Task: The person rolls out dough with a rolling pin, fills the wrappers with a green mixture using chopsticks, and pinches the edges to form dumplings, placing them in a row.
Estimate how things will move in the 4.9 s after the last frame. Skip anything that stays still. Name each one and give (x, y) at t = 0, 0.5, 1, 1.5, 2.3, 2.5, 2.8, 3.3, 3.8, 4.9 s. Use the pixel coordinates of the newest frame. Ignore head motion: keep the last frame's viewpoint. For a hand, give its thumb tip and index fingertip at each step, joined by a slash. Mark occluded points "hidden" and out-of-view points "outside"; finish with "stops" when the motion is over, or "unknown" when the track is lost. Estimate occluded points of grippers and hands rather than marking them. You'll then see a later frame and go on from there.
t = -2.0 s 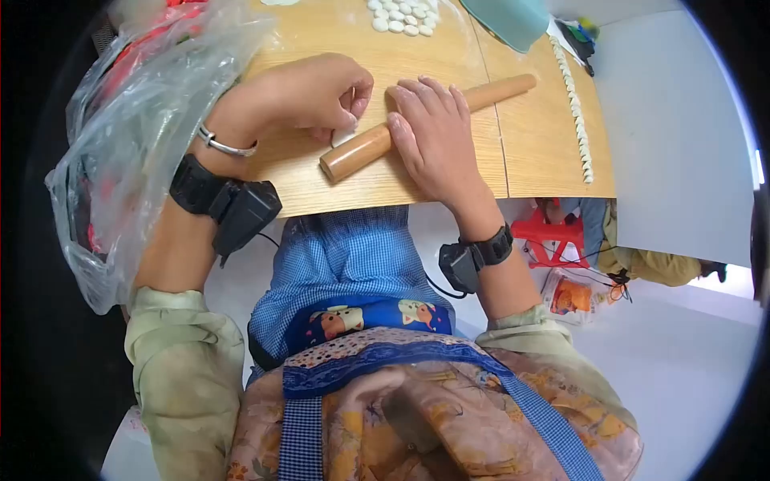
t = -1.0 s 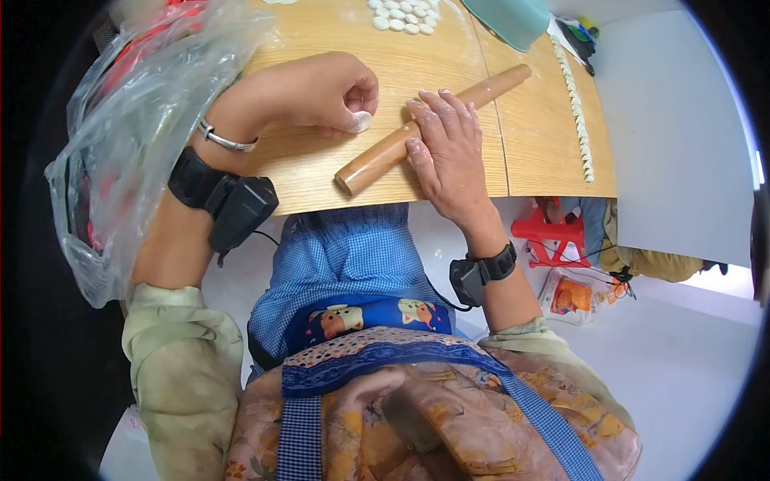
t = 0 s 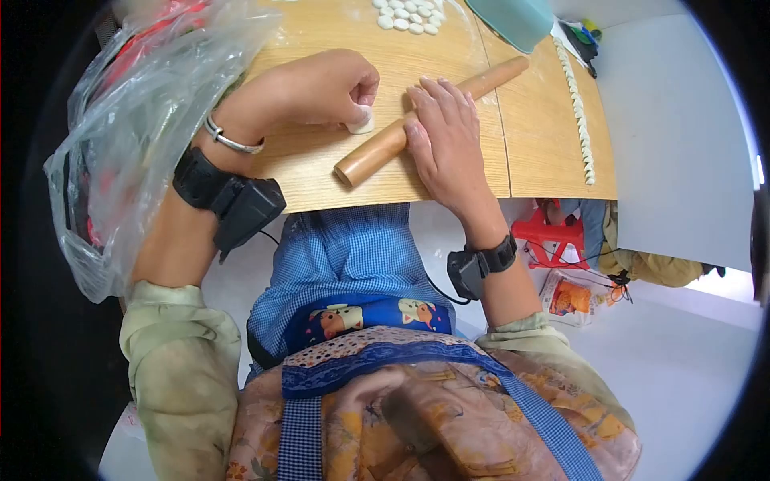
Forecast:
wooden rolling pin: (433, 117) (421, 98) (435, 116) (422, 96) (431, 107) (420, 91) (431, 109) (424, 101) (436, 116) (438, 121)
round white dough wrapper: (362, 121) (357, 112) (361, 124) (356, 113) (357, 121) (351, 111) (357, 124) (356, 116) (357, 124) (352, 127)
left hand: (363, 112)/(355, 105) (368, 91)/(350, 111) (357, 119)/(356, 109) (372, 85)/(353, 104) (373, 93)/(358, 106) (373, 80)/(353, 101) (364, 107)/(355, 106) (360, 97)/(337, 102) (358, 116)/(353, 106) (355, 114)/(352, 106)
right hand: (410, 123)/(415, 95) (382, 79)/(389, 61) (413, 126)/(422, 93) (382, 81)/(391, 71) (401, 105)/(413, 77) (381, 76)/(390, 61) (407, 110)/(415, 83) (388, 89)/(399, 70) (413, 124)/(424, 90) (418, 133)/(429, 97)

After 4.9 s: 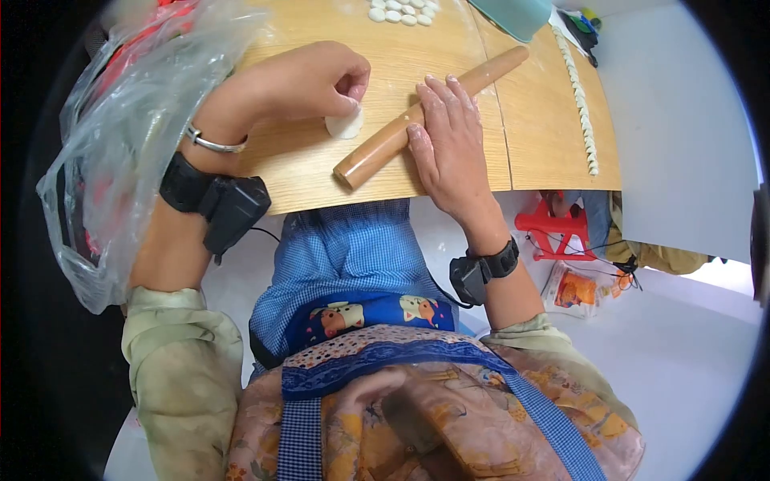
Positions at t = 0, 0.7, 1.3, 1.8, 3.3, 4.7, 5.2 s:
wooden rolling pin: (433, 113) (411, 84) (434, 112) (420, 96) (418, 91) (436, 114) (436, 115)
round white dough wrapper: (344, 123) (339, 106) (348, 114) (343, 114) (337, 112) (362, 133) (367, 134)
left hand: (347, 109)/(343, 101) (364, 76)/(344, 95) (350, 100)/(349, 94) (352, 88)/(339, 98) (355, 83)/(338, 90) (348, 97)/(348, 92) (355, 121)/(366, 113)
right hand: (412, 126)/(423, 89) (367, 63)/(373, 58) (409, 127)/(418, 89) (377, 89)/(392, 69) (371, 86)/(383, 73) (410, 128)/(419, 96) (409, 129)/(415, 99)

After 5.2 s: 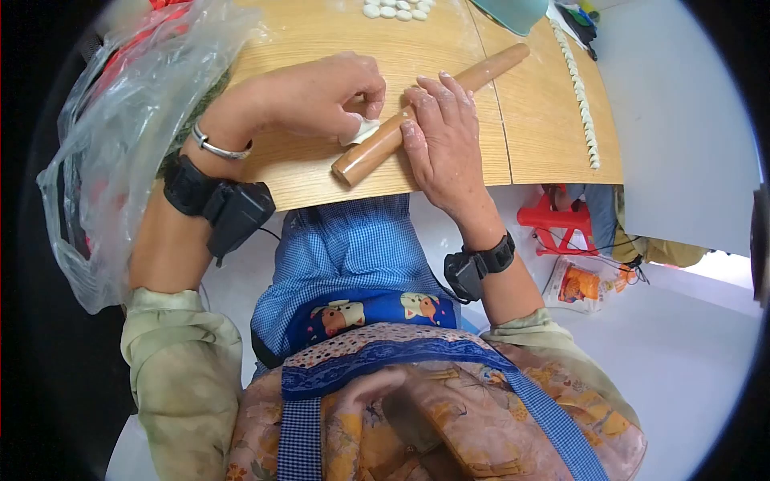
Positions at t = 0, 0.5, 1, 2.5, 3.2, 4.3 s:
round white dough wrapper: (363, 130) (359, 132) (346, 117) stops
left hand: (351, 118)/(362, 109) (357, 126)/(368, 116) (337, 110)/(338, 102) (365, 99)/(353, 98) (360, 101)/(354, 96) (355, 115)/(353, 103)

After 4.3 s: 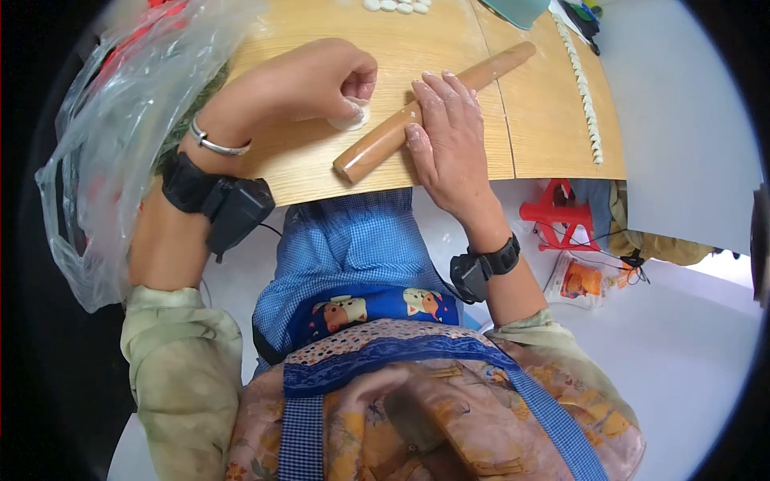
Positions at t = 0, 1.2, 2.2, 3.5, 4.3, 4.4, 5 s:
wooden rolling pin: (437, 108) (430, 98) (422, 88) (426, 95) (435, 105) (435, 106) (415, 78)
round white dough wrapper: (350, 115) (347, 115) (345, 106) (348, 111) (348, 114) (349, 112) (343, 96)
left hand: (357, 109)/(354, 97) (356, 86)/(342, 94) (362, 73)/(341, 86) (364, 76)/(346, 89) (352, 99)/(345, 91) (358, 97)/(345, 92) (370, 62)/(346, 90)
right hand: (409, 126)/(421, 86) (397, 105)/(407, 68) (379, 83)/(391, 52) (391, 101)/(402, 65) (413, 128)/(425, 82) (413, 130)/(428, 84) (368, 69)/(377, 46)

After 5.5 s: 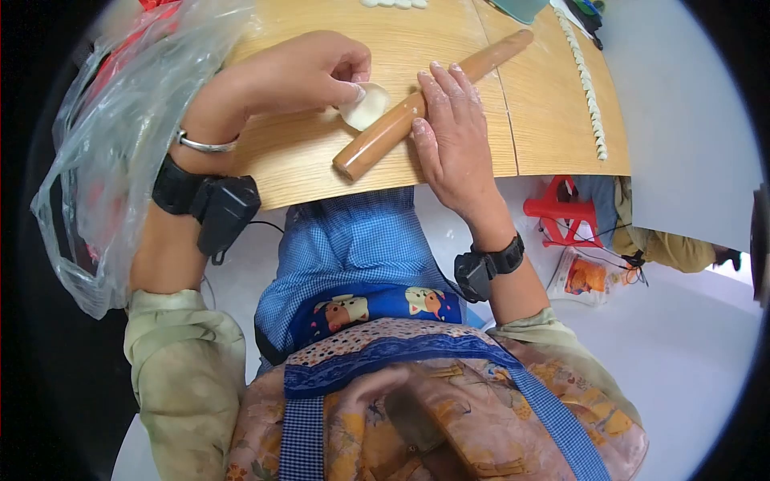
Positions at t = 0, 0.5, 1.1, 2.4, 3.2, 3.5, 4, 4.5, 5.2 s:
wooden rolling pin: (436, 101) (438, 101) (440, 99) (441, 102) (427, 86) (421, 81) (444, 109) (432, 94) (439, 96)
round white dough wrapper: (363, 107) (353, 89) (354, 96) (351, 96) (350, 95) (347, 87) (363, 95) (348, 96) (348, 98)
left hand: (355, 92)/(347, 88) (352, 71)/(351, 69) (357, 91)/(364, 83) (346, 78)/(339, 75) (361, 58)/(352, 68) (356, 64)/(348, 71) (364, 83)/(363, 77) (359, 55)/(349, 65) (352, 82)/(344, 77)
right hand: (417, 120)/(426, 77) (415, 124)/(425, 80) (416, 123)/(423, 81) (408, 116)/(419, 72) (385, 82)/(398, 53) (371, 69)/(387, 54) (410, 139)/(422, 91) (394, 106)/(398, 63) (412, 140)/(410, 83)

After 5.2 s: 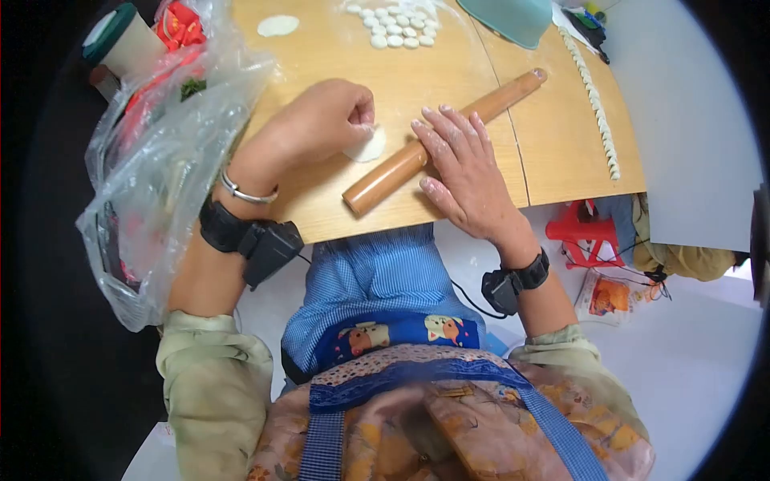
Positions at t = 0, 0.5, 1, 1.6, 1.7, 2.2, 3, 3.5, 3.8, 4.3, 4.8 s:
wooden rolling pin: (446, 138) (452, 141) (429, 118) (441, 134) (447, 141) (451, 145) (427, 124) (444, 136) (463, 141) (475, 135) (475, 134)
round white dough wrapper: (365, 142) (370, 138) (360, 131) (361, 135) (362, 135) (373, 140) (354, 139) (355, 139) (359, 120) (302, 29) (269, 37)
left hand: (367, 127)/(359, 122) (381, 117)/(379, 124) (365, 90)/(354, 113) (359, 118)/(351, 115) (361, 118)/(352, 115) (374, 127)/(374, 118) (351, 125)/(341, 128) (354, 126)/(343, 128) (362, 109)/(355, 111) (302, 19)/(302, 20) (267, 25)/(270, 22)
right hand: (424, 181)/(420, 126) (426, 181)/(421, 133) (384, 122)/(387, 87) (415, 167)/(419, 118) (425, 181)/(430, 127) (427, 185)/(431, 133) (377, 124)/(386, 88) (406, 154)/(410, 109) (429, 177)/(434, 133) (435, 178)/(442, 133) (434, 179)/(442, 134)

